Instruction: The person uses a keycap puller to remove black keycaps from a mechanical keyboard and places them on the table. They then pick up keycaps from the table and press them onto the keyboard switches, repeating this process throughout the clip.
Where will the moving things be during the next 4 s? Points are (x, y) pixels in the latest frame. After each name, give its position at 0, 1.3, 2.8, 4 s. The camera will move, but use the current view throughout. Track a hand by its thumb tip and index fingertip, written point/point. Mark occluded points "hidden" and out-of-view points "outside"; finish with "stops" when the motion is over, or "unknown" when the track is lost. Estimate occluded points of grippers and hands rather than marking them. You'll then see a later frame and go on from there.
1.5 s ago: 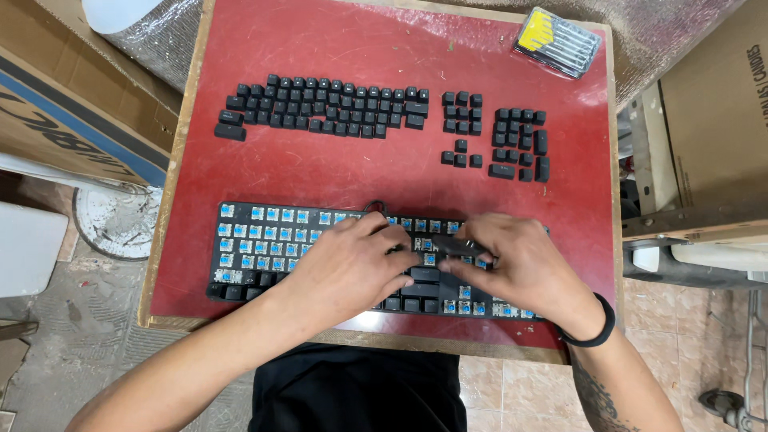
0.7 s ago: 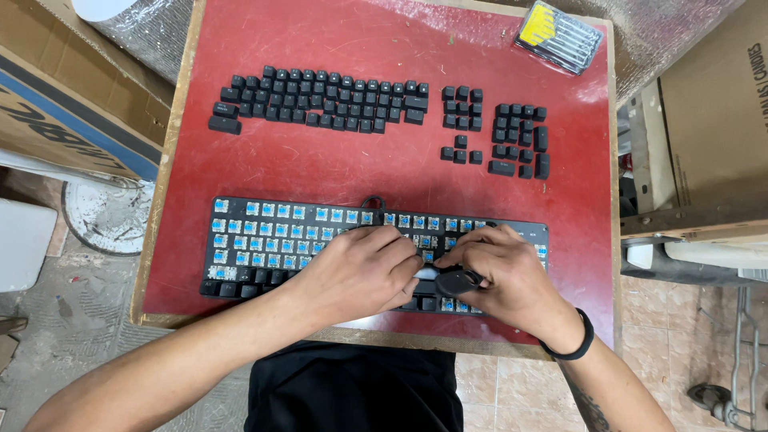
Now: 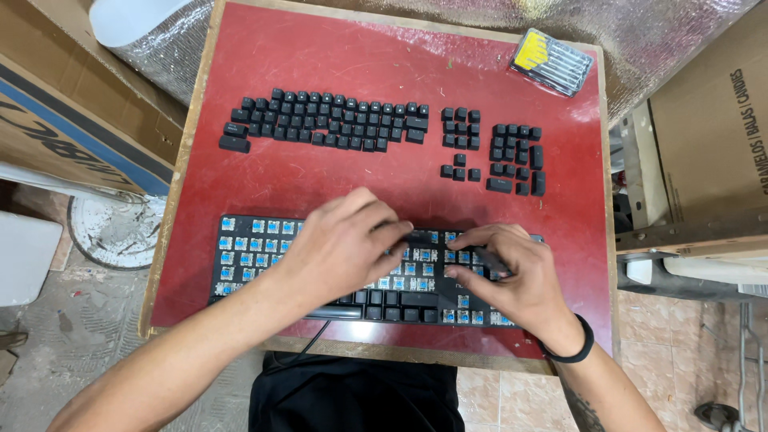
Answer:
black wire keycap puller: (485, 257) (521, 249) (270, 259) (284, 253)
wide black keycap: (420, 238) (413, 150) (399, 152) (399, 152)
small black keycap: hidden hidden (233, 293) (221, 279)
left hand: (404, 243)/(400, 234) (403, 151)/(390, 150) (247, 314)/(237, 291) (257, 281)/(247, 262)
right hand: (451, 267)/(492, 281) (501, 238)/(509, 271) (244, 285)/(243, 278) (249, 272)/(243, 267)

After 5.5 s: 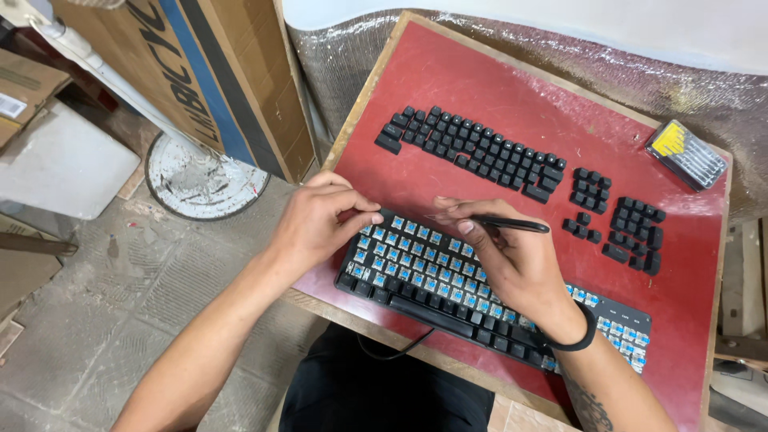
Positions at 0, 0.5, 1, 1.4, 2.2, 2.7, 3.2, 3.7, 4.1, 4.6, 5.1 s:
black wire keycap puller: (504, 223) (555, 196) (566, 187) (552, 183) (435, 259) (414, 282) (458, 246) (464, 251) (477, 238) (481, 248) (578, 212)
small black keycap: hidden (412, 167) hidden hidden (409, 151) stops
small black keycap: hidden hidden hidden hidden hidden (383, 293) (403, 262) (407, 239) (414, 231) (420, 216) (406, 180)
left hand: (377, 217)/(374, 210) (413, 173)/(401, 164) (407, 165)/(400, 157) (407, 153)/(396, 147) (382, 297)/(379, 281) (379, 298)/(374, 285) (394, 297)/(389, 254) (411, 246)/(420, 226) (420, 242)/(421, 222) (417, 223)/(420, 200) (406, 191)/(409, 175)
right hand: (455, 220)/(444, 213) (508, 193)/(495, 183) (521, 185)/(507, 176) (510, 190)/(501, 178) (417, 275)/(413, 267) (396, 285)/(392, 284) (425, 255)/(412, 251) (435, 243)/(417, 236) (446, 239)/(430, 227) (448, 232)/(434, 220) (534, 194)/(525, 185)

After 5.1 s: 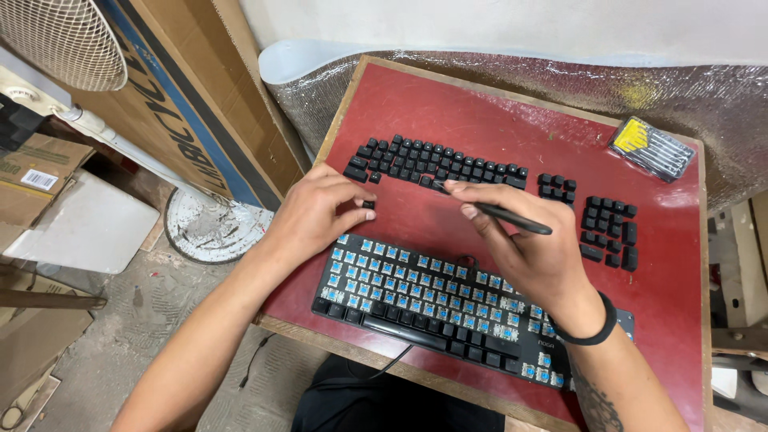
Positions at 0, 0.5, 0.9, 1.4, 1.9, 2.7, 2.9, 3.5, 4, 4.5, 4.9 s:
black wire keycap puller: (504, 216) (512, 194) (510, 194) (426, 252) (391, 306) (408, 276) (421, 255) (437, 250) (407, 225) (425, 212) (419, 218)
small black keycap: (368, 205) (386, 192) (386, 183) stops
small black keycap: hidden hidden hidden hidden hidden (381, 302) (383, 283) (386, 239) (399, 249) (412, 238) (426, 235)
blue and white key switch: hidden hidden hidden hidden hidden hidden hidden (376, 242) (388, 251) (400, 249) (395, 261)
left hand: (370, 215)/(372, 200) (384, 194)/(380, 184) (384, 186)/(379, 179) (367, 272)/(366, 266) (364, 281)/(364, 276) (365, 281)/(365, 274) (387, 304)/(380, 263) (395, 253)/(384, 227) (389, 252)/(392, 239) (399, 243)/(403, 231) (400, 256)/(404, 243)
right hand: (463, 204)/(454, 197) (481, 190)/(470, 180) (478, 189)/(466, 177) (407, 270)/(395, 265) (380, 312)/(382, 310) (385, 291)/(378, 298) (393, 268)/(382, 270) (406, 245)/(398, 243) (399, 253)/(401, 256) (406, 247)/(409, 250) (407, 266)/(408, 262)

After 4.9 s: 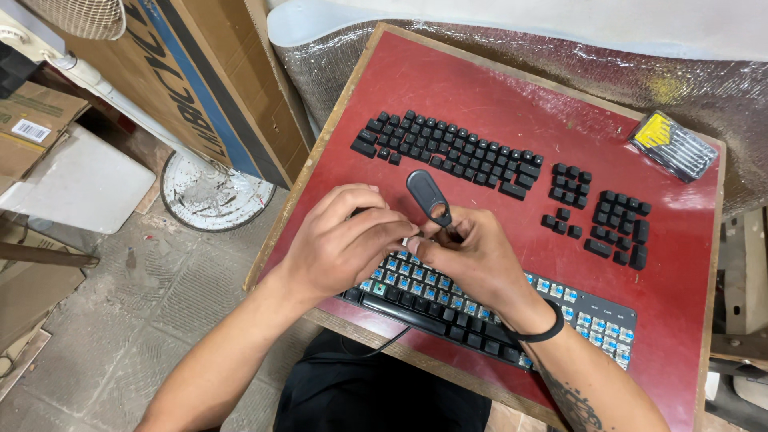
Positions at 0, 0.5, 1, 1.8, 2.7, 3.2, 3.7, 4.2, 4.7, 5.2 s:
black wire keycap puller: (430, 199) (471, 181) (475, 178) (468, 182) (446, 195) (489, 172) (488, 168) (473, 168) (421, 282) (414, 285)
small black keycap: (435, 218) (453, 215) (458, 211) (453, 216) (414, 227) (395, 175) (404, 167) stops
blue and white key switch: (406, 242) (374, 281) hidden hidden hidden (379, 291) stops
left hand: (409, 237)/(413, 225) (373, 280)/(375, 274) (377, 295)/(371, 289) (377, 279)/(368, 289) (414, 234)/(417, 220) (390, 181)/(389, 170) (401, 175)/(400, 162) (407, 175)/(399, 156) (375, 330)/(377, 285) (378, 310)/(378, 277)
right hand: (413, 248)/(414, 244) (447, 226)/(452, 226) (449, 223)/(457, 222) (446, 228)/(452, 228) (427, 243)/(434, 234) (469, 203)/(472, 211) (483, 182)/(480, 215) (470, 197)/(448, 222) (399, 300)/(397, 292) (395, 301)/(393, 289)

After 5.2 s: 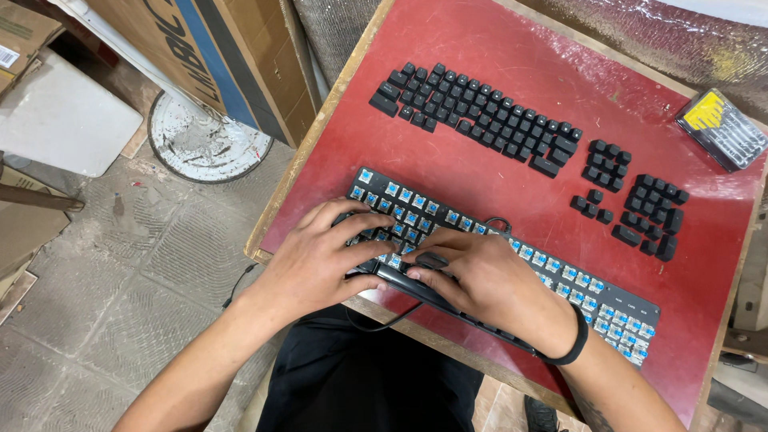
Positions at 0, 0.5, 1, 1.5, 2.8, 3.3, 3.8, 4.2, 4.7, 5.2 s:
black wire keycap puller: (432, 260) (437, 266) (468, 237) (513, 220) (540, 229) (530, 177) (528, 186) (534, 182) (546, 180) (544, 182)
small black keycap: (412, 268) (417, 261) (422, 253) (439, 208) (449, 200) (472, 202) (475, 204) (477, 206) (486, 203) (485, 202)
blue and white key switch: hidden hidden hidden (428, 207) (440, 197) (462, 210) (460, 220) (424, 219) (411, 269) hidden
left hand: (390, 283)/(392, 248) (389, 287)/(393, 249) (396, 294)/(397, 234) (433, 225)/(425, 199) (436, 209)/(433, 191) (463, 205)/(466, 194) (463, 217)/(459, 205) (432, 219)/(430, 209) (408, 268)/(406, 264) (404, 267)/(392, 267)
right hand: (412, 276)/(408, 263) (420, 277)/(404, 269) (441, 250)/(422, 250) (460, 216)/(451, 200) (492, 216)/(473, 218) (455, 215)/(511, 223) (452, 224)/(513, 235) (470, 218)/(533, 233) stops

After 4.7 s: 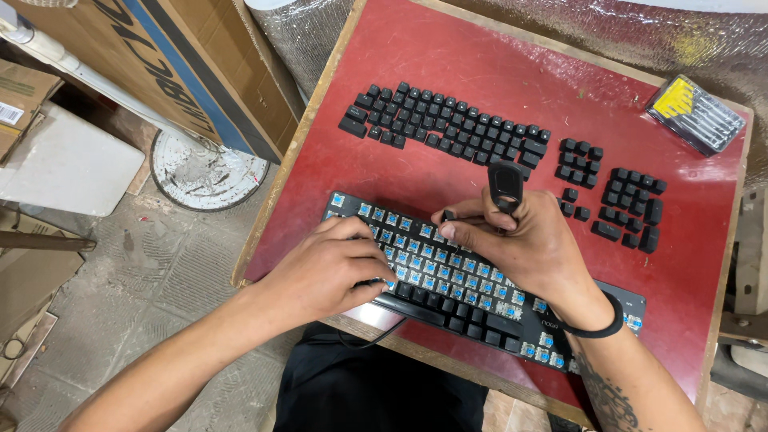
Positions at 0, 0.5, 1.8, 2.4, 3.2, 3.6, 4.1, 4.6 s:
black wire keycap puller: (505, 188) (504, 190) (540, 143) (570, 132) (541, 162) (441, 245) (425, 286) (456, 270)
small black keycap: (449, 216) (448, 216) (398, 190) (409, 155) (409, 150) stops
left hand: (390, 283)/(387, 279) (388, 282)/(377, 283) (389, 196)/(393, 179) (404, 161)/(401, 151) (390, 166)/(388, 149) (388, 307)/(389, 279) (382, 310)/(381, 282) (380, 311)/(381, 280)
right hand: (440, 227)/(505, 240) (439, 227)/(501, 241) (511, 164)/(509, 212) (550, 150)/(509, 180) (489, 178)/(483, 176) (420, 279)/(414, 264) (403, 292)/(408, 288) (425, 276)/(414, 278)

